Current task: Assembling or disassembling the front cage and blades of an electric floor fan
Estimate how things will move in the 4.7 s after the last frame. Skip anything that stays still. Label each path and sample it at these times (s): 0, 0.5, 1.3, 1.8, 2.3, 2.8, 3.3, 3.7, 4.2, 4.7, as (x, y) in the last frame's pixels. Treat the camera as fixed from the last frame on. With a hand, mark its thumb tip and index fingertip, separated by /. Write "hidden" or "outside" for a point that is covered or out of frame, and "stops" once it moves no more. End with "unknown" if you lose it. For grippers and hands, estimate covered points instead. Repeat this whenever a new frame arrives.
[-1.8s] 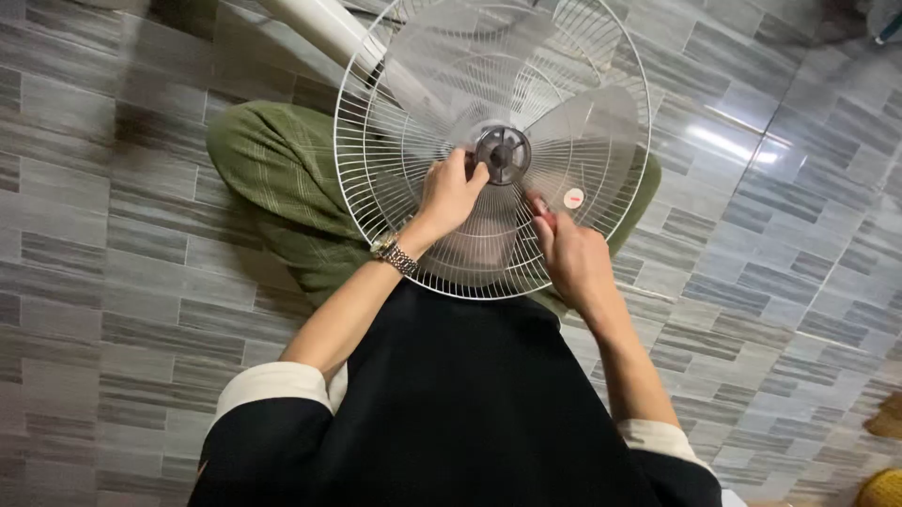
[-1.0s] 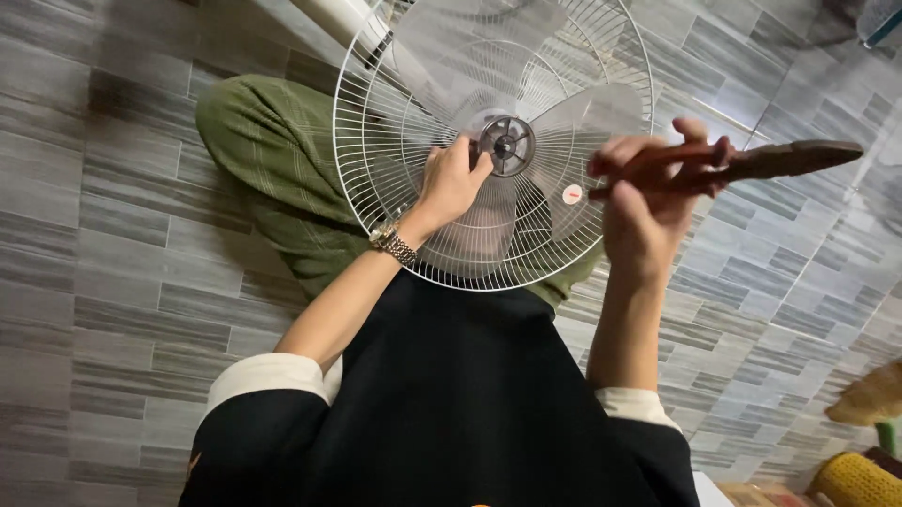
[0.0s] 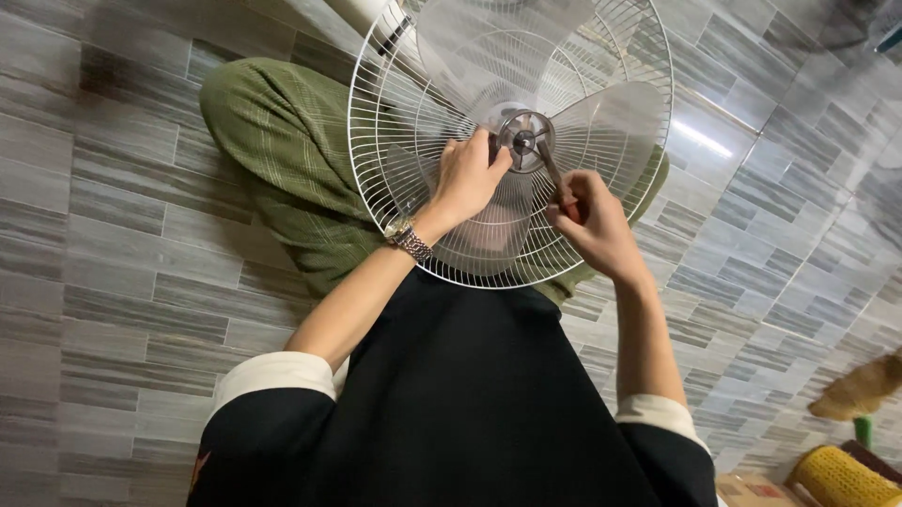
red-handled pliers: (560, 186) (545, 177) (546, 179) (577, 182) (557, 190) (619, 166) (566, 170) (548, 182) (564, 167) (592, 149)
right hand: (547, 218)/(560, 190) (546, 200)/(560, 201) (544, 209)/(572, 190) (563, 213)/(589, 202) (559, 218)/(585, 201) (597, 185)/(633, 191) (565, 197)/(589, 204) (554, 221)/(572, 199) (561, 194)/(576, 193) (581, 183)/(611, 187)

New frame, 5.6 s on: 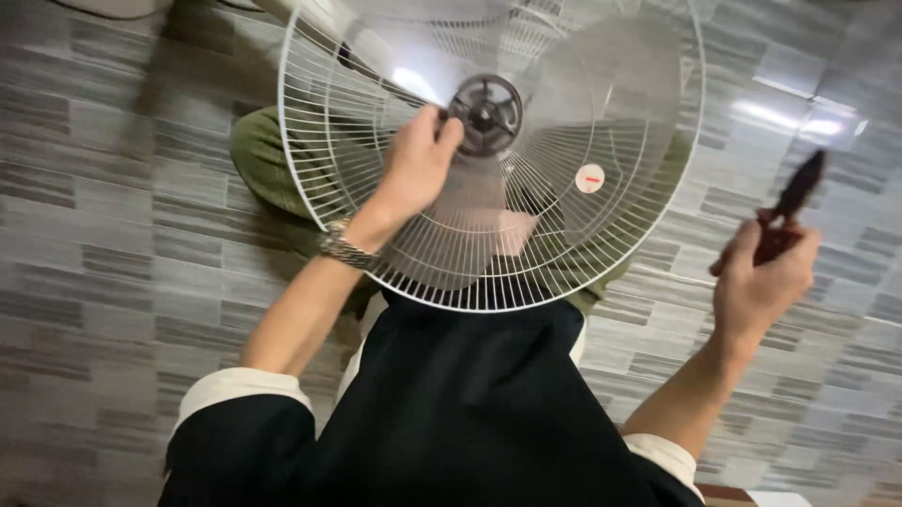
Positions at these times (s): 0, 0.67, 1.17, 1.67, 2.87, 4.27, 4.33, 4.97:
white floor fan with wire cage and clear blades: (488, 106) (439, 108) (330, 89) (362, 74) (475, 137) (483, 122) stops
red-handled pliers: (784, 214) (663, 271) hidden hidden (705, 313) stops
left hand: (455, 126)/(456, 137) (406, 32)/(412, 51) outside outside/(340, 12) (492, 157)/(466, 166) (499, 149)/(468, 156) stops
right hand: (746, 223)/(763, 225) (646, 285)/(657, 285) unknown

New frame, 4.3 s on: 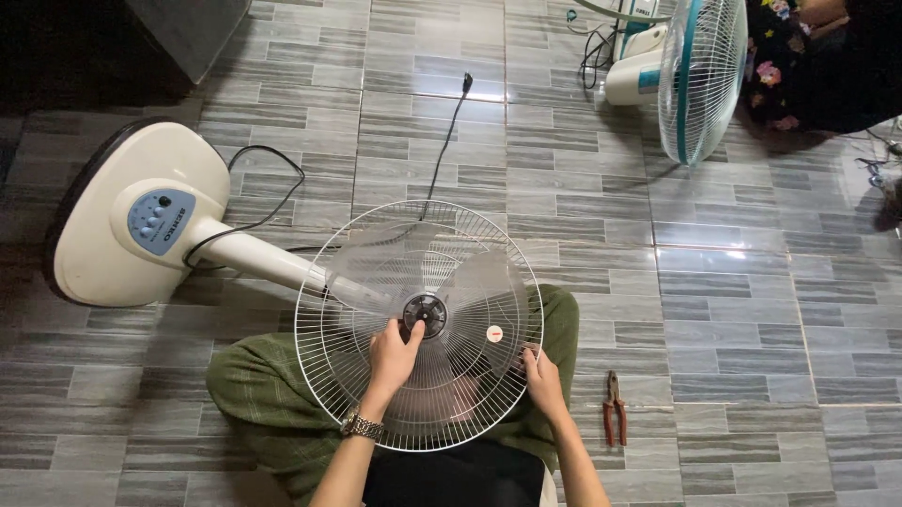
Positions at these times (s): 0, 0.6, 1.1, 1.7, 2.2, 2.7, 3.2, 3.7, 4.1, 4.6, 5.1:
white floor fan with wire cage and clear blades: (414, 310) (414, 308) (417, 308) (423, 310) (424, 311) (423, 315) (414, 320) (414, 326) stops
left hand: (424, 323)/(407, 335) (422, 321)/(408, 333) (426, 320)/(410, 333) (431, 324)/(416, 337) (426, 323)/(418, 336) (419, 322)/(418, 338) (413, 332)/(409, 346) (414, 340)/(411, 351) (419, 339)/(405, 350) (422, 345)/(406, 357) (424, 352)/(411, 369)
right hand: (526, 353)/(519, 347) (527, 352)/(519, 346) (529, 351)/(522, 346) (536, 354)/(528, 349) (539, 355)/(532, 348) (533, 360)/(534, 354) (427, 327)/(433, 295) (432, 338)/(447, 322) (426, 342)/(447, 330) (430, 339)/(449, 328) (418, 340)/(439, 328)

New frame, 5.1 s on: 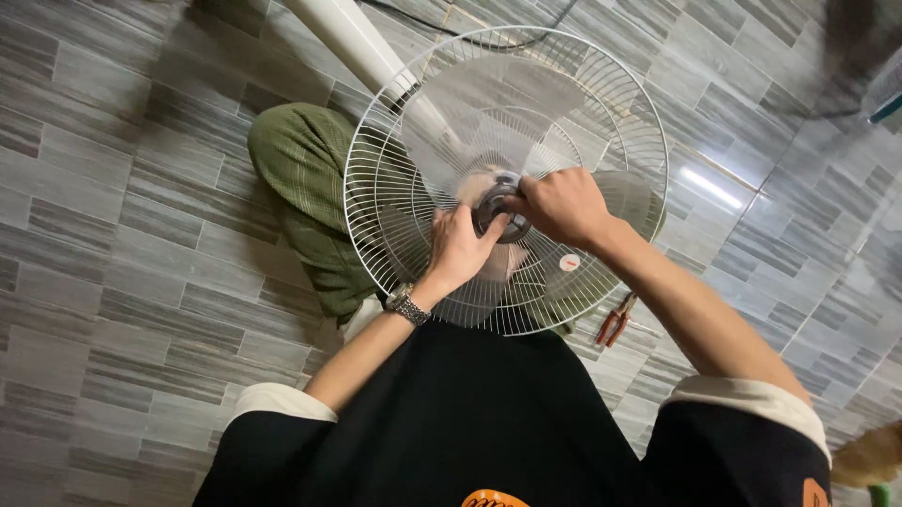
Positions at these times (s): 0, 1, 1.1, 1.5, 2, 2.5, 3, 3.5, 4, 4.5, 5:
left hand: (508, 220)/(477, 225) (447, 226)/(459, 202) (457, 227)/(478, 191) (513, 231)/(534, 190) (512, 211)/(534, 177) (509, 204)/(537, 178) (504, 237)/(537, 172) (516, 193)/(546, 173) (518, 207)/(543, 175) (522, 201)/(544, 167) (520, 203)/(538, 174)
right hand: (509, 204)/(535, 201) (499, 243)/(491, 180) (508, 219)/(496, 177) (488, 234)/(492, 161) (494, 238)/(489, 166) (497, 243)/(505, 198) (484, 245)/(510, 204) (486, 252)/(519, 202) (495, 243)/(518, 202) (492, 239)/(513, 188) (483, 248)/(509, 192)

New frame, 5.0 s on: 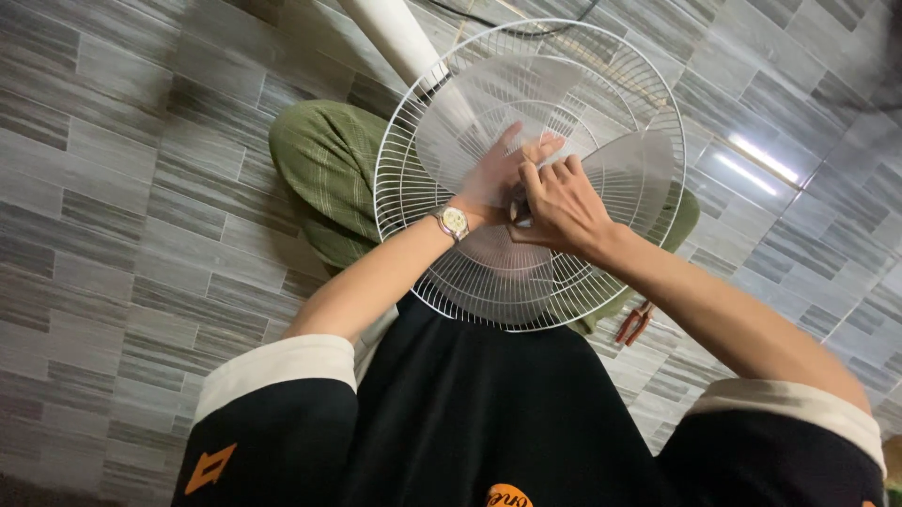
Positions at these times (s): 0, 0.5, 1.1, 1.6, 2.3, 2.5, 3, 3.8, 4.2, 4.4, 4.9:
left hand: (540, 187)/(559, 158) (540, 178)/(560, 159) (542, 172)/(561, 152) (543, 179)/(561, 153) (536, 184)/(563, 150) (535, 199)/(556, 144) (503, 218)/(545, 150) (502, 218)/(556, 154) (529, 214)/(567, 167) (495, 219)/(558, 160) (509, 218)/(558, 157)
right hand: (501, 232)/(530, 175) (513, 213)/(529, 184) (502, 232)/(532, 183) (508, 227)/(536, 179) (520, 226)/(538, 177) (520, 208)/(549, 171) (619, 242)/(627, 236) (533, 263)/(558, 216) (527, 254)/(576, 199) (523, 255)/(575, 193) (515, 250)/(572, 188)

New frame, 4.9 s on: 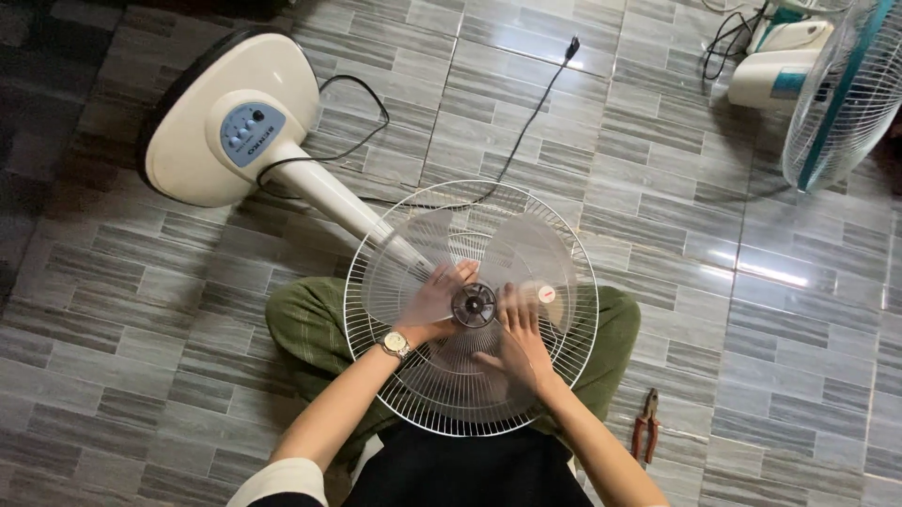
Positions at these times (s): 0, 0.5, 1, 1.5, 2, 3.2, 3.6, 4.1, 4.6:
left hand: (459, 330)/(479, 271) (448, 322)/(473, 261) (459, 287)/(470, 256) (468, 290)/(473, 263) (467, 299)/(474, 262) (459, 285)/(472, 265) (470, 302)/(475, 264) (466, 284)/(475, 256) (462, 284)/(475, 257)
right hand: (474, 358)/(499, 292) (550, 367)/(533, 342) (449, 315)/(443, 253) (453, 323)/(429, 257) (462, 327)/(453, 290) (465, 333)/(456, 299) (462, 323)/(455, 291) (483, 294)/(476, 266) (463, 304)/(459, 295)

